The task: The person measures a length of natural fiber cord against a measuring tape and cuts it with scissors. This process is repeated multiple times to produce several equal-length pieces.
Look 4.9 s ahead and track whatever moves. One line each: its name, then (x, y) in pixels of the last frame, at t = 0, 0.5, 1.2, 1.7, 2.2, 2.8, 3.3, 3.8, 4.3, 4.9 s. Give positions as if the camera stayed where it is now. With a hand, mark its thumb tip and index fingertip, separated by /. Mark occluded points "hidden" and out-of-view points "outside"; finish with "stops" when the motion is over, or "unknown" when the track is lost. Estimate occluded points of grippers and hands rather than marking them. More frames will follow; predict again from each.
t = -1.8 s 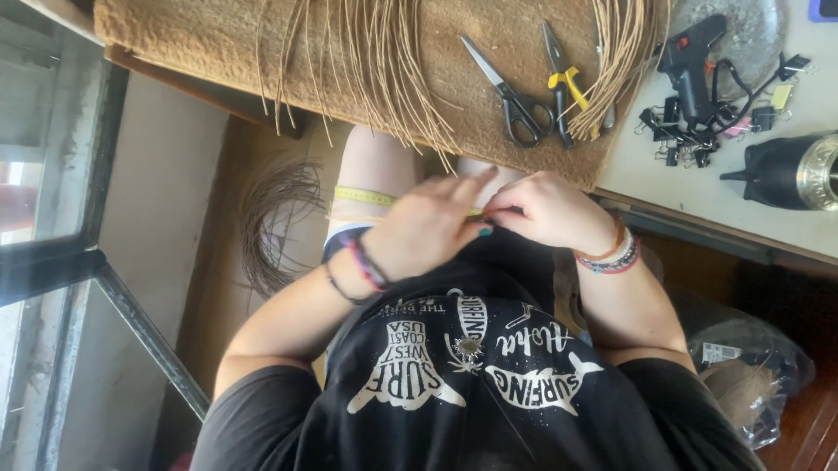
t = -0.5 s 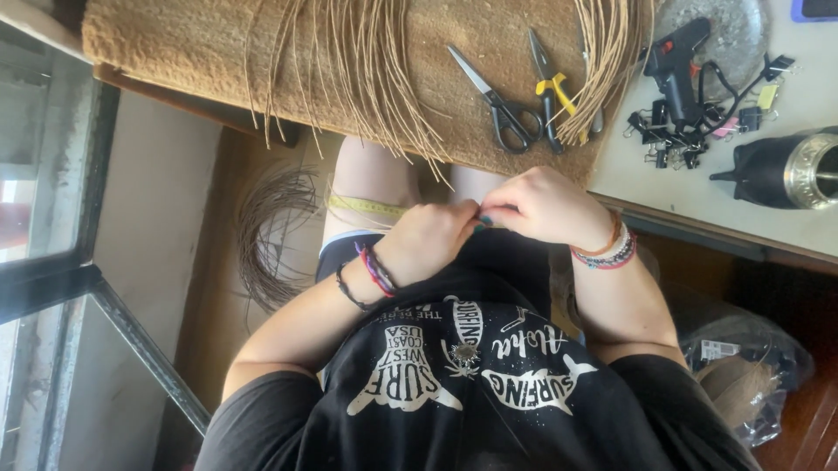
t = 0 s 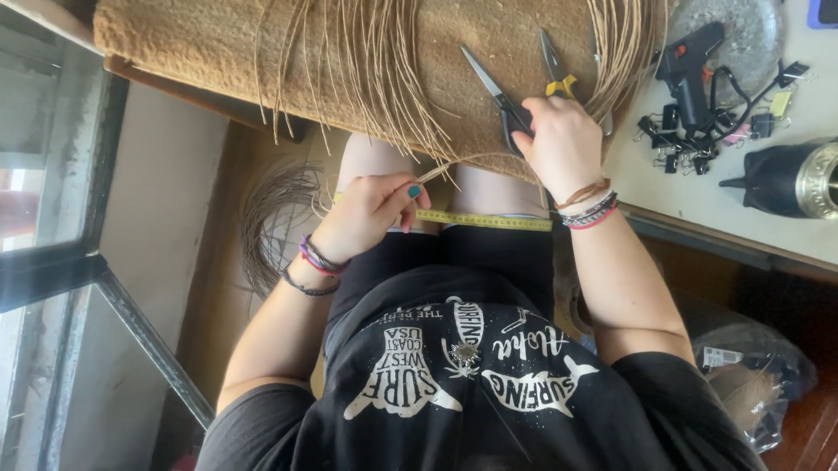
black-handled scissors: (505, 105) (533, 197) (499, 204) (496, 217) (520, 107) stops
bundle of tan fiber cords: (343, 207) (351, 198) (371, 218) (379, 216) (376, 209) (442, 165) (454, 168) (418, 163) (462, 193) (430, 182)
left hand: (414, 185)/(422, 208) (410, 171)/(421, 194) (462, 209)/(453, 228) (455, 229)/(457, 252) (444, 216)/(450, 237) (442, 146)/(474, 143) (455, 148)/(481, 159) (310, 93)/(334, 99) (450, 186)/(445, 138) (332, 174)/(346, 169)
right hand: (517, 140)/(524, 106) (533, 243)/(524, 204) (491, 253)/(493, 227) (498, 255)/(490, 230) (535, 139)/(544, 113) (469, 181)/(455, 174) (456, 179)/(446, 184) (502, 211)/(487, 211) (484, 201)/(479, 204) (557, 201)/(547, 201)

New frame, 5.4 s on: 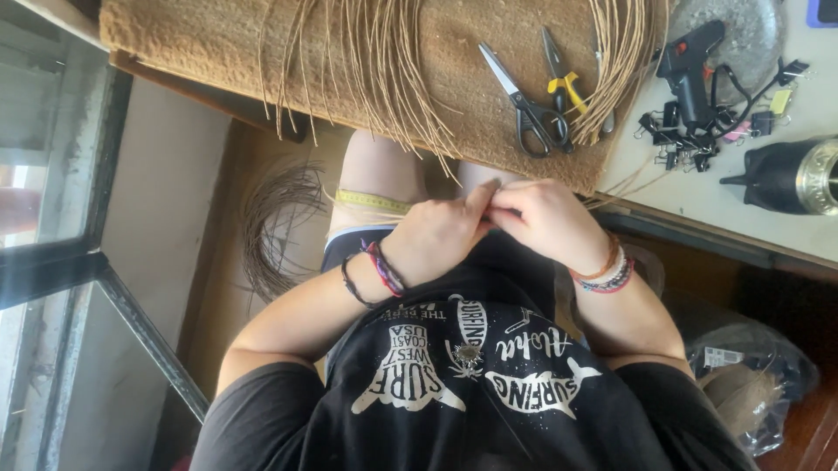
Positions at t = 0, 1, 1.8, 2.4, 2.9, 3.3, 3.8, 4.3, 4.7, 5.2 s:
black-handled scissors: (520, 102) (520, 102) (515, 112) (502, 202) (501, 214) (528, 146) (526, 97) stops
bundle of tan fiber cords: (439, 216) (414, 222) (356, 216) (358, 215) (379, 214) (374, 214) (367, 211) (455, 173) (460, 175) (437, 185)
left hand: (481, 231)/(489, 186) (490, 221)/(499, 176) (437, 192)/(439, 212) (440, 192)/(442, 191) (462, 216)/(461, 242) (454, 205)/(459, 227) (442, 195)/(452, 221) (457, 151)/(483, 144) (458, 146)/(481, 157) (280, 111)/(311, 113)
right hand: (491, 215)/(491, 220) (494, 206)/(494, 206) (524, 151)/(536, 121) (490, 252)/(485, 216) (487, 251)/(488, 234) (520, 193)/(524, 155) (526, 138)/(513, 135) (472, 176)/(459, 174) (467, 173)/(454, 177) (527, 215)/(511, 210)

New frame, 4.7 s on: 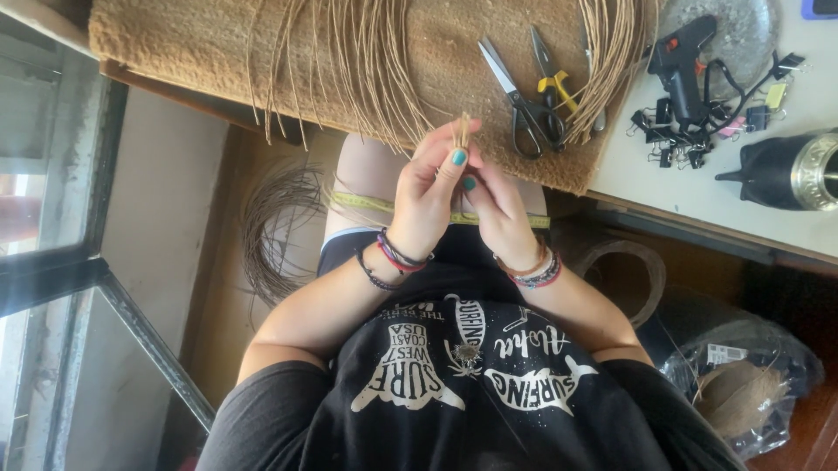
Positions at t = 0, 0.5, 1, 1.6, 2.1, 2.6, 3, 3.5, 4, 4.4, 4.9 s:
black-handled scissors: (516, 98) (516, 98) (516, 98) (516, 98) (516, 98) (516, 98) (516, 98) (527, 99) (538, 123) (508, 197) (502, 201)
bundle of tan fiber cords: (458, 177) (436, 186) (463, 211) (396, 198) (407, 224) (459, 195) (401, 231) (364, 220) (354, 214) (368, 221) (370, 220)
left hand: (456, 147)/(479, 158) (278, 114)/(309, 116) (441, 192)/(437, 138) (350, 199)/(356, 198) (492, 234)/(493, 196) (389, 206)/(404, 196) (490, 238)/(492, 183) (434, 192)/(437, 208) (416, 178)/(420, 204) (443, 188)/(446, 221) (460, 204)/(456, 231)
right hand: (466, 174)/(453, 179) (527, 215)/(512, 210) (482, 209)/(476, 207) (568, 207)/(541, 196) (520, 208)/(497, 201) (561, 196)/(538, 182) (486, 222)/(483, 221) (532, 145)/(548, 105) (548, 171)/(550, 133) (502, 243)/(501, 214) (487, 246)/(485, 213)

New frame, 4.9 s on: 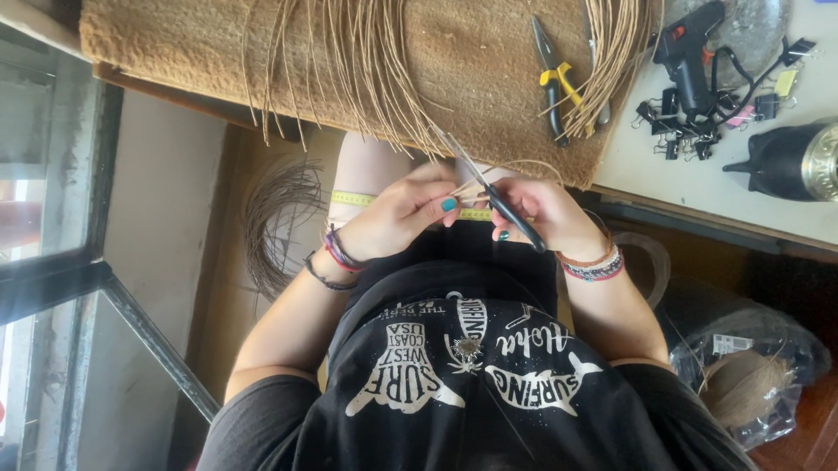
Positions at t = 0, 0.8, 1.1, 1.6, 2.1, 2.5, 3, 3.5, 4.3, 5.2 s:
black-handled scissors: (495, 199) (506, 88) (500, 83) stops
bundle of tan fiber cords: (364, 218) (361, 224) (353, 219) (392, 231) (404, 230) (447, 176) (418, 177) (444, 213) (397, 200) (445, 203)
left hand: (455, 201)/(452, 227) (444, 211)/(446, 239) (430, 178)/(446, 190) (449, 146)/(478, 144) (460, 153)/(490, 158) (386, 107)/(409, 113) (280, 99)/(280, 83) (464, 218)/(471, 179) (475, 246)/(489, 167) (422, 228)/(422, 173)
right hand: (484, 242)/(481, 208) (535, 110)/(533, 97) (509, 170)/(497, 181) (475, 176)/(461, 175) (468, 178)/(454, 173) (473, 184)/(468, 206) (500, 198)/(487, 194) (485, 203)/(479, 206) (489, 211)/(488, 202) (520, 198)/(498, 188)

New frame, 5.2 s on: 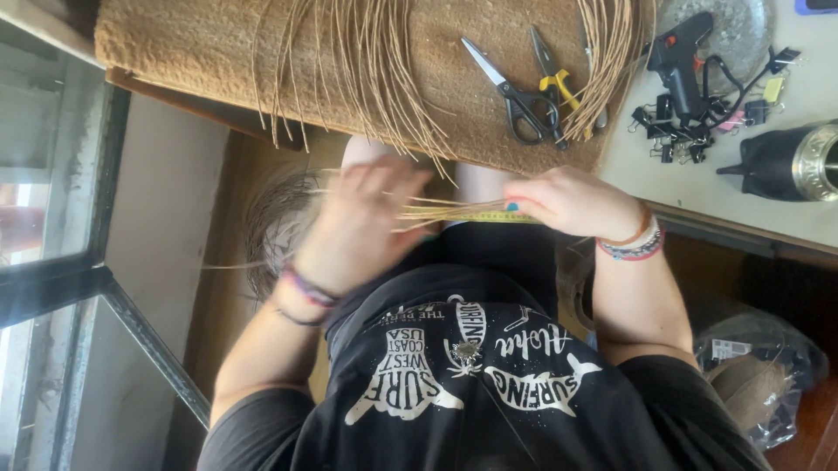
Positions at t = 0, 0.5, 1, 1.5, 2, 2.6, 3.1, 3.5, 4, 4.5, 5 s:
black-handled scissors: (507, 92) (507, 92) (507, 103) (492, 194) (477, 182) (482, 176) (506, 84) (497, 80) stops
bundle of tan fiber cords: (445, 209) (371, 226) (348, 220) (355, 223) (362, 222) (365, 224) (363, 222) (359, 215) (381, 221) (387, 219) (419, 186)
left hand: (423, 234)/(424, 180) (456, 195)/(451, 195) (420, 173)/(423, 188) (425, 166)/(428, 180) (445, 178)/(438, 194) (451, 175)/(459, 202) (444, 181)/(447, 209) (423, 144)/(444, 153) (434, 143)/(461, 145) (420, 120)/(443, 135) (252, 117)/(282, 120)
right hand: (518, 205)/(497, 196) (530, 125)/(526, 105) (518, 142)/(531, 111) (494, 246)/(490, 212) (467, 233)/(467, 195) (473, 222)/(473, 210) (526, 111)/(527, 87) (470, 180)/(459, 182) (453, 177)/(447, 209) (456, 176)/(449, 193) (532, 211)/(505, 195)

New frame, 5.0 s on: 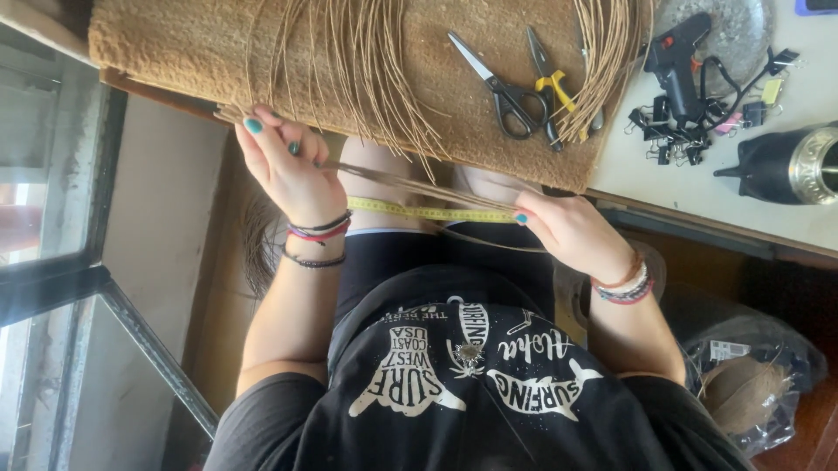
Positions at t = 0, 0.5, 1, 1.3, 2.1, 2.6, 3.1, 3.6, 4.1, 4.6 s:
black-handled scissors: (496, 86) (496, 86) (496, 86) (496, 86) (496, 86) (507, 94) (539, 166) (494, 191) (501, 214) (509, 125)
bundle of tan fiber cords: (419, 188) (451, 226) (402, 198) (438, 215) (460, 219) (371, 233) (347, 229) (367, 229) stops
left hand: (250, 121)/(280, 124) (433, 216)/(420, 157) (336, 204)/(347, 193) (433, 230)/(443, 187) (451, 243)/(454, 204) (453, 200)/(455, 193) (411, 175)/(421, 188) (442, 201)/(446, 200) (454, 229)/(453, 254) (445, 220)/(448, 239)
right hand: (532, 213)/(506, 197) (482, 228)/(470, 224) (566, 205)/(540, 189) (509, 215)/(496, 206) (508, 213)/(485, 203) (530, 129)/(533, 96) (536, 211)/(531, 170) (478, 239)/(482, 206) (502, 249)/(495, 241) (522, 159)/(530, 116)

